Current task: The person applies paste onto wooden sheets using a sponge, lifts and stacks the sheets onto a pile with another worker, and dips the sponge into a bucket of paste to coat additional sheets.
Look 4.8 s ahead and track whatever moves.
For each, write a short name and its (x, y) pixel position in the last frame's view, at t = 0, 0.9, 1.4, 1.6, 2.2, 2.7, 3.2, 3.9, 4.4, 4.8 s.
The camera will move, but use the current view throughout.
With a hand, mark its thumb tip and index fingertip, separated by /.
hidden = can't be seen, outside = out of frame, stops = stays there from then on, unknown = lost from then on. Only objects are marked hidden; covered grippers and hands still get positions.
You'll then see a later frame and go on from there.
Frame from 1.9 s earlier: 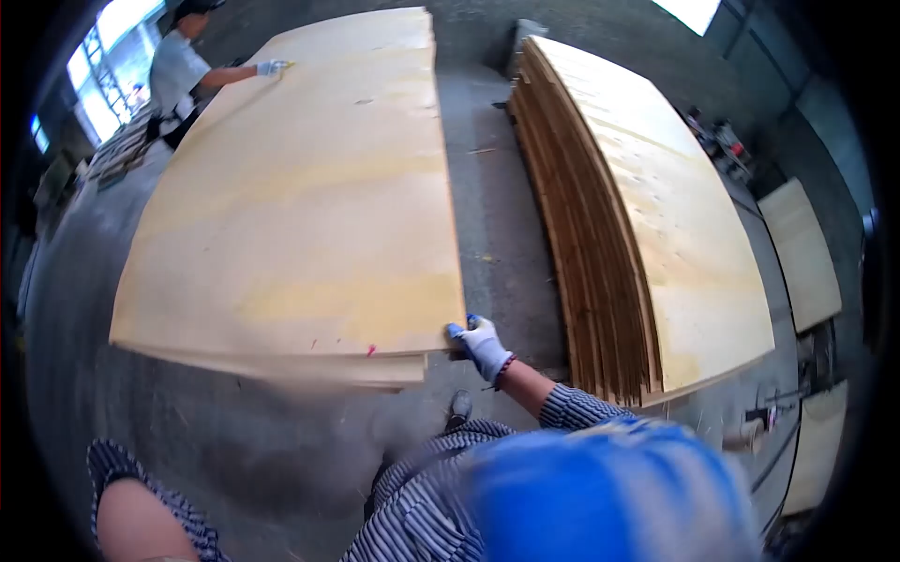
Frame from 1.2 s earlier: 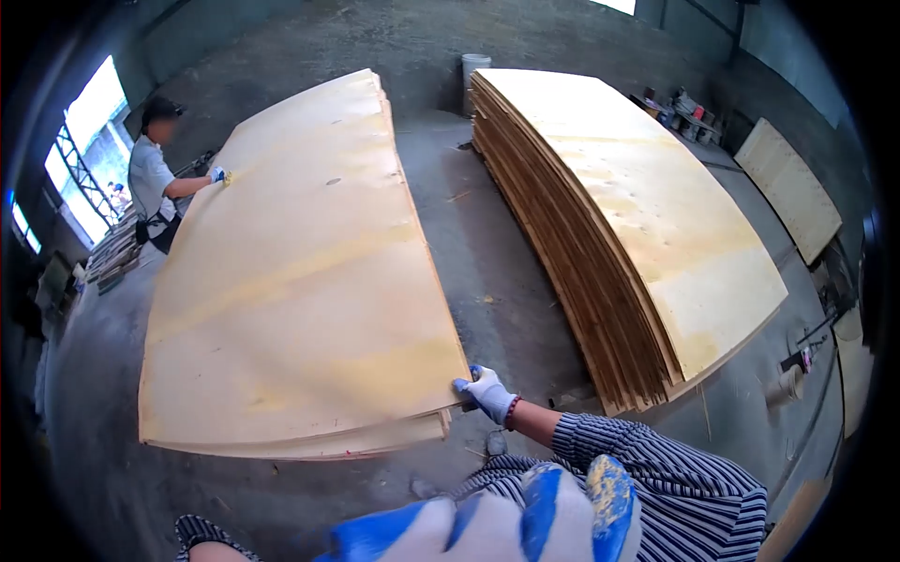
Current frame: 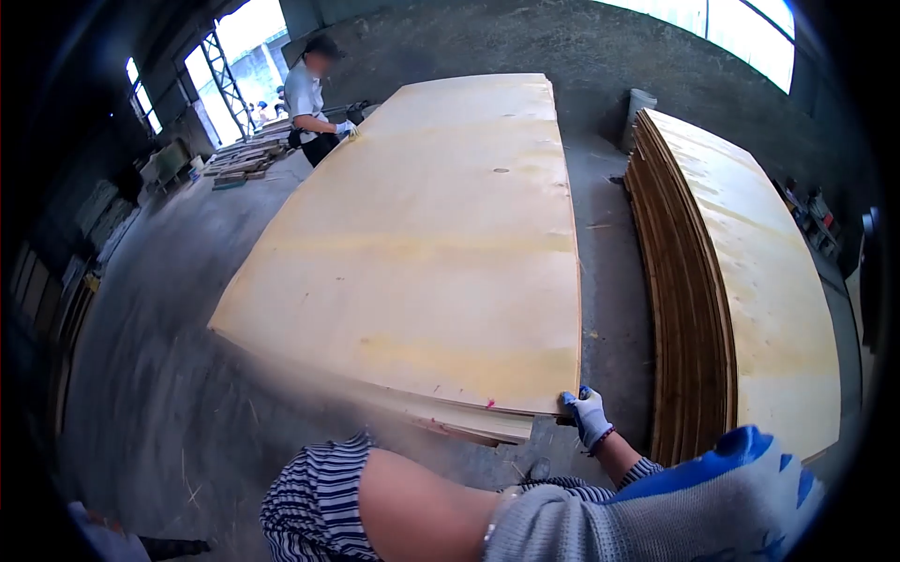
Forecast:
left hand: (713, 552)/(729, 517) (430, 370)/(415, 353) stops

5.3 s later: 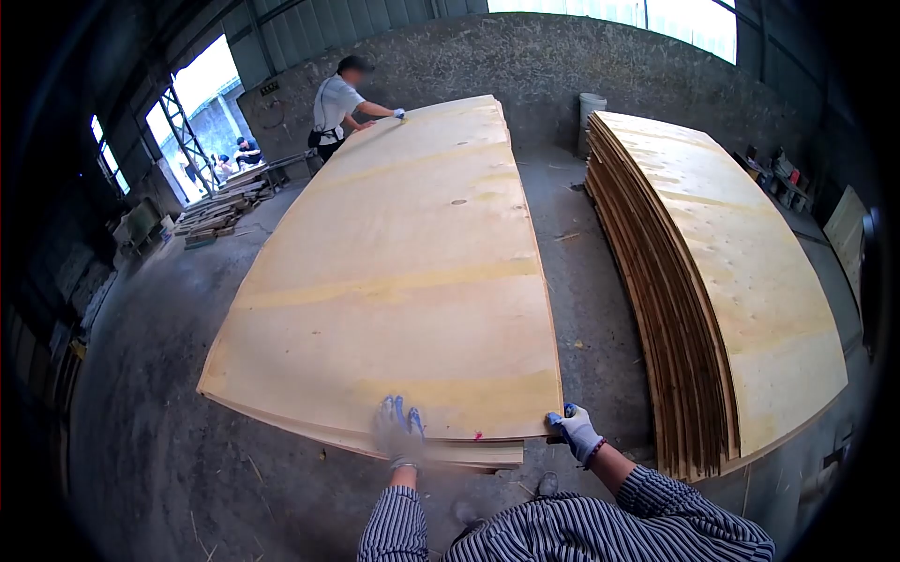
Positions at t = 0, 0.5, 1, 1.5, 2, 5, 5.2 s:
large plywood sheet: (402, 273) (401, 274) (395, 276) (402, 275) (404, 272) (751, 248) (790, 177)
right hand: (548, 412)/(548, 412) (548, 413)/(548, 413) (548, 413)/(548, 412) (548, 413)/(549, 412) (548, 413)/(548, 412) (659, 437)/(642, 450) (676, 435)/(659, 444)

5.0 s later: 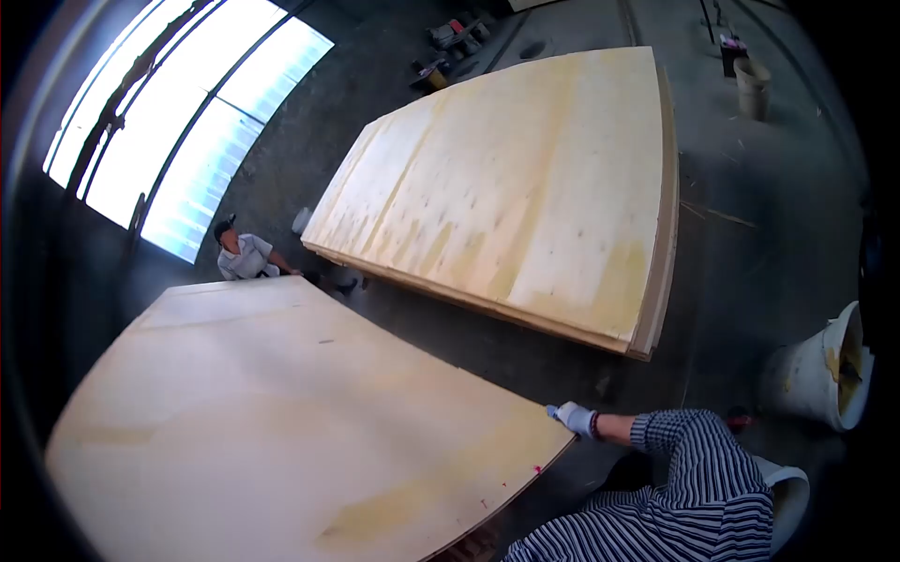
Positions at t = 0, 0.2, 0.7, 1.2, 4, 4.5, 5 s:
large plywood sheet: (274, 407) (215, 343) (454, 179) (490, 206) stops
yellow paste-covered applicator: hidden hidden (528, 411) (565, 374) (697, 408) (704, 388) (734, 361)
right hand: (545, 410)/(550, 427) (543, 404)/(542, 423) (535, 391)/(521, 412) (583, 352)/(558, 372) (699, 412)/(697, 414) (714, 395)/(712, 393) (730, 377)/(738, 368)

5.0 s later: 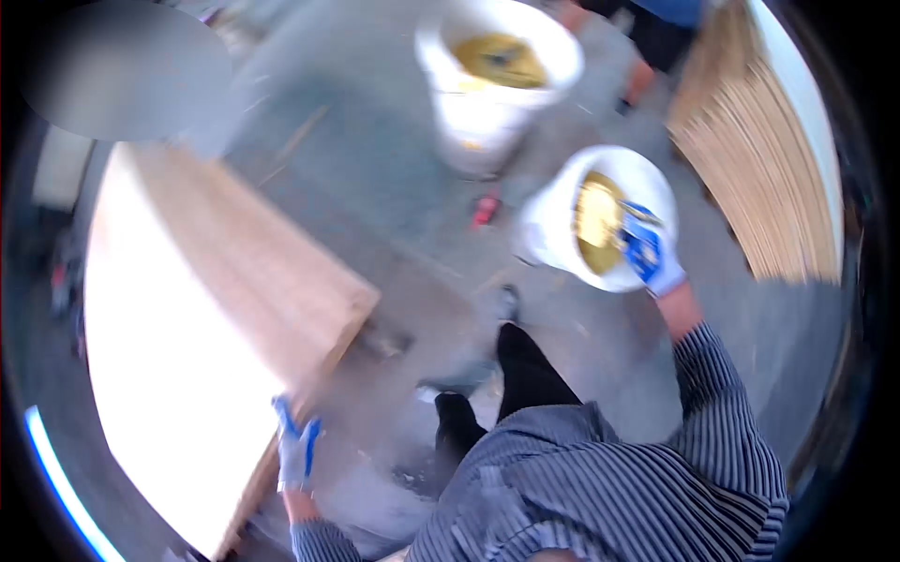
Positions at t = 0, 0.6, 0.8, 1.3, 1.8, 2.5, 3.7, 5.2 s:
yellow paste-covered applicator: (600, 215) (321, 427) (307, 476) (305, 427) (472, 535) (297, 476) (153, 349) (254, 455)
left hand: (314, 423)/(281, 400) (281, 502)/(268, 495) (319, 533)/(298, 535) unknown
right hand: (618, 232)/(613, 215) (344, 430)/(316, 413) (329, 482)/(297, 464) (287, 419)/(271, 406) (488, 534)/(470, 532) (278, 470)/(267, 460) (129, 339)/(129, 322) (233, 449)/(226, 439)

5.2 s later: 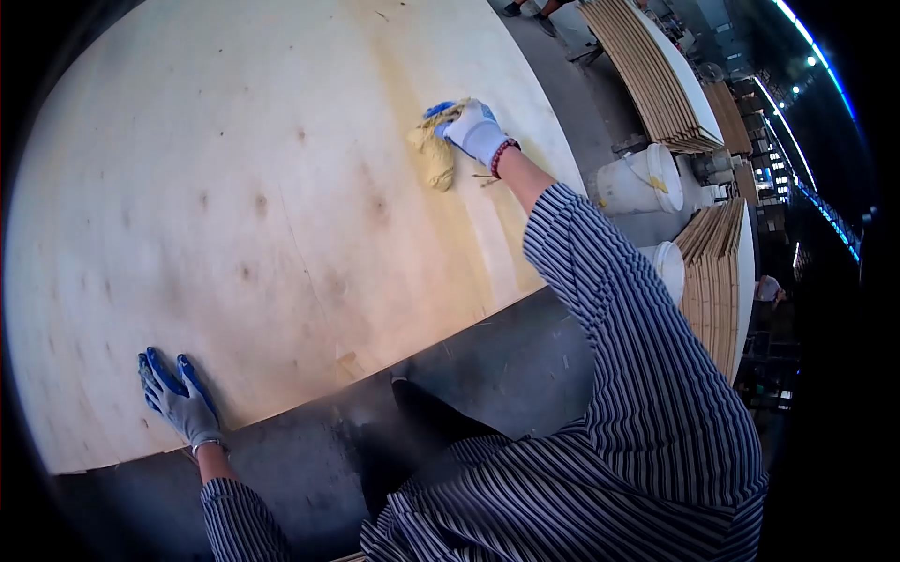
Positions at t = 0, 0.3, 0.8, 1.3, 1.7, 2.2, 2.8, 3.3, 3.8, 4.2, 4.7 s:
yellow paste-covered applicator: (435, 153) (459, 263) (308, 183) (289, 256) (322, 416) (227, 277) (207, 395) (192, 428) (128, 328) (157, 445) (68, 326)
right hand: (441, 130)/(437, 123) (470, 260)/(459, 246) (331, 178)/(324, 166) (293, 239)/(284, 233) (345, 412)/(328, 403) (222, 247)/(222, 237) (219, 400)/(221, 370) (201, 429)/(192, 419) (123, 308)/(122, 294) (169, 453)/(157, 441) (67, 327)/(67, 310)

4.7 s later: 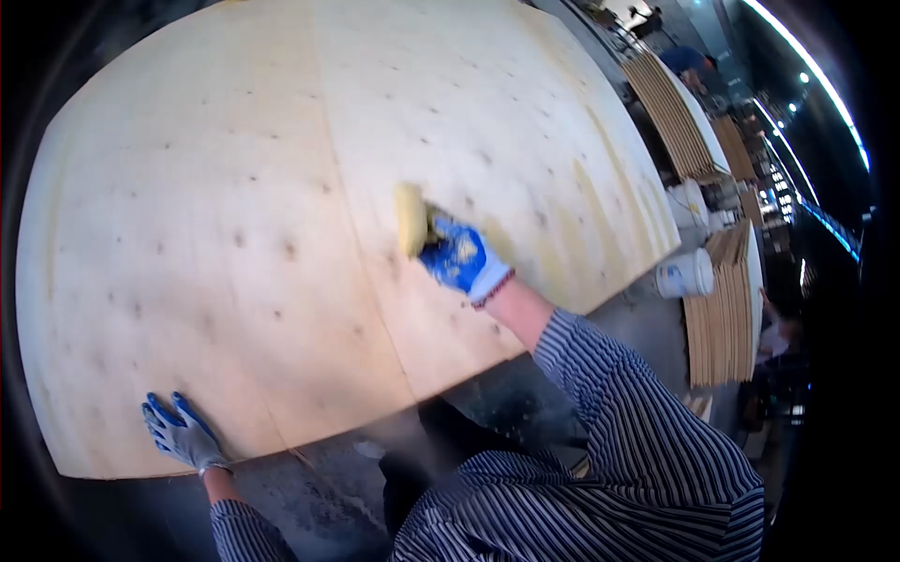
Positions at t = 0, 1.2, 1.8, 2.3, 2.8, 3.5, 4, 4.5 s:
yellow paste-covered applicator: (412, 221) (408, 412) (386, 246) (384, 413) (298, 377) (247, 201) (224, 315) (250, 449)
left hand: (172, 399)/(146, 398) (175, 396)/(147, 394) (159, 409)/(134, 397) (161, 409)/(134, 398) (162, 409)/(134, 399) (105, 418)/(88, 410) stops
right hand: (433, 217)/(419, 204) (434, 412)/(411, 402) (386, 219)/(396, 207) (398, 406)/(388, 389) (313, 377)/(302, 363) (254, 177)/(268, 172) (233, 313)/(225, 303) (272, 456)/(260, 436)

